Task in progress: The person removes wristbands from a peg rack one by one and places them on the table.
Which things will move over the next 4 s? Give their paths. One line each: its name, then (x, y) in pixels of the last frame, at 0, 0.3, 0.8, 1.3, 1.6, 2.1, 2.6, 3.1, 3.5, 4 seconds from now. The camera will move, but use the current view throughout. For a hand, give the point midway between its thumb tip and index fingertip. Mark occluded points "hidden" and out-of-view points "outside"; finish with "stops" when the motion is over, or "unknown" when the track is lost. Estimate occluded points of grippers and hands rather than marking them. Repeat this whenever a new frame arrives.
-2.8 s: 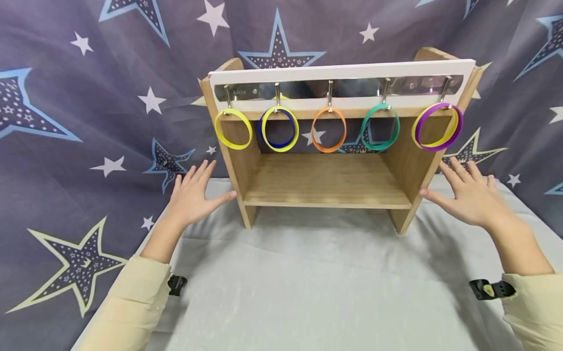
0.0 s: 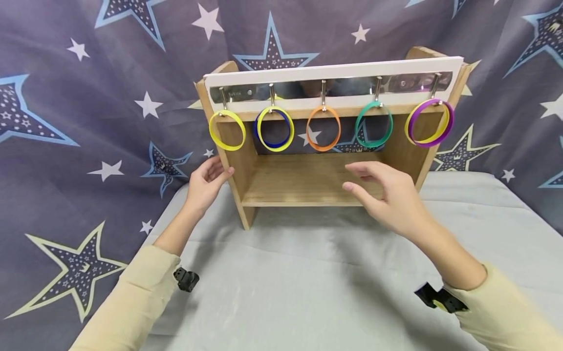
right hand: (341, 178) (323, 174) (295, 165) (268, 153) (250, 144) (238, 136) (236, 133) (234, 133) (232, 135) (230, 135)

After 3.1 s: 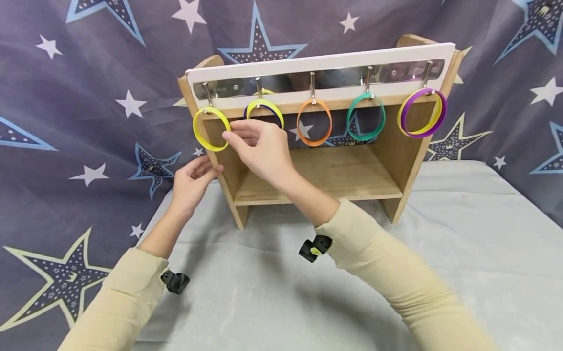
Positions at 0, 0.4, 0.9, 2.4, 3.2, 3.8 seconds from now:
yellow wristband: (212, 130) (210, 131) (210, 130) (215, 176) (223, 220) (225, 255)
right hand: (222, 130) (219, 132) (217, 133) (225, 170) (231, 210) (230, 245)

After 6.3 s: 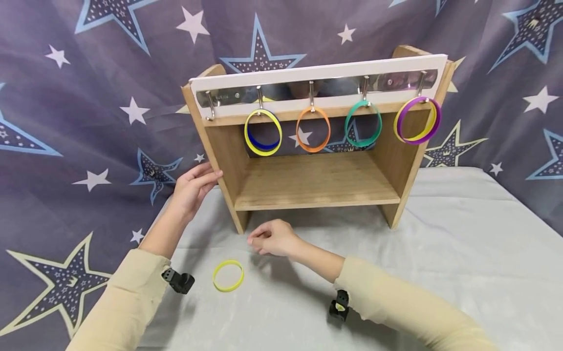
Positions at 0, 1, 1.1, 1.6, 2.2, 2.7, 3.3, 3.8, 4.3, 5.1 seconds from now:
yellow wristband: (263, 133) (263, 133) (263, 133) (263, 133) (262, 133) (261, 133) (263, 132) (256, 163) (252, 192) (258, 231)
right hand: (244, 242) (269, 166) (272, 158) (274, 133) (273, 135) (272, 138) (271, 139) (267, 155) (260, 185) (261, 217)

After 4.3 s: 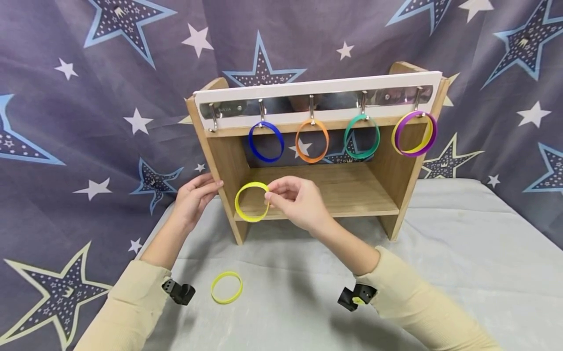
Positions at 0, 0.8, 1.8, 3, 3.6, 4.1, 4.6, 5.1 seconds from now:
yellow wristband: (252, 202) (257, 241) (260, 276) (261, 284) stops
right hand: (261, 195) (261, 228) (263, 262) (264, 262) (265, 250) (268, 233) (272, 216) (273, 195)

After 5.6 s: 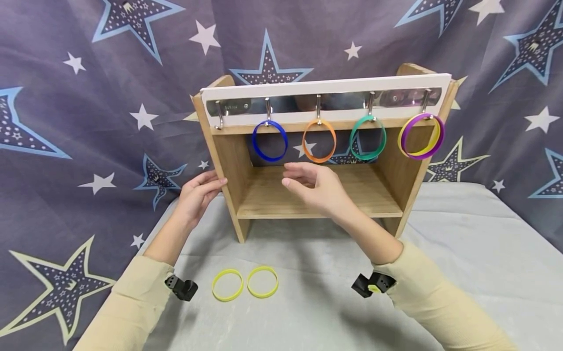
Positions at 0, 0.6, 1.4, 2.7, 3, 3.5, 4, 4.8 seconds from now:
blue wristband: (270, 141) (271, 141) (273, 141) (275, 147) (276, 152) (269, 180) (277, 200) (295, 229)
right hand: (277, 174) (277, 147) (282, 142) (283, 159) (285, 163) (281, 173) (286, 192) (301, 220)

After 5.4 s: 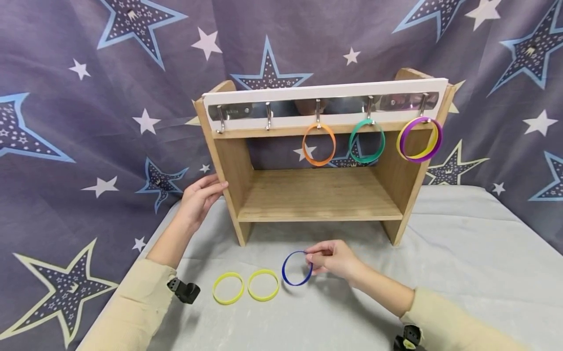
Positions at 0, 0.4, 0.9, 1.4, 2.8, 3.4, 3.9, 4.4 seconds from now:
blue wristband: (297, 268) (298, 284) stops
right hand: (301, 256) (299, 268) (303, 248) (310, 222) (320, 156) (319, 152) (318, 151) (322, 149)

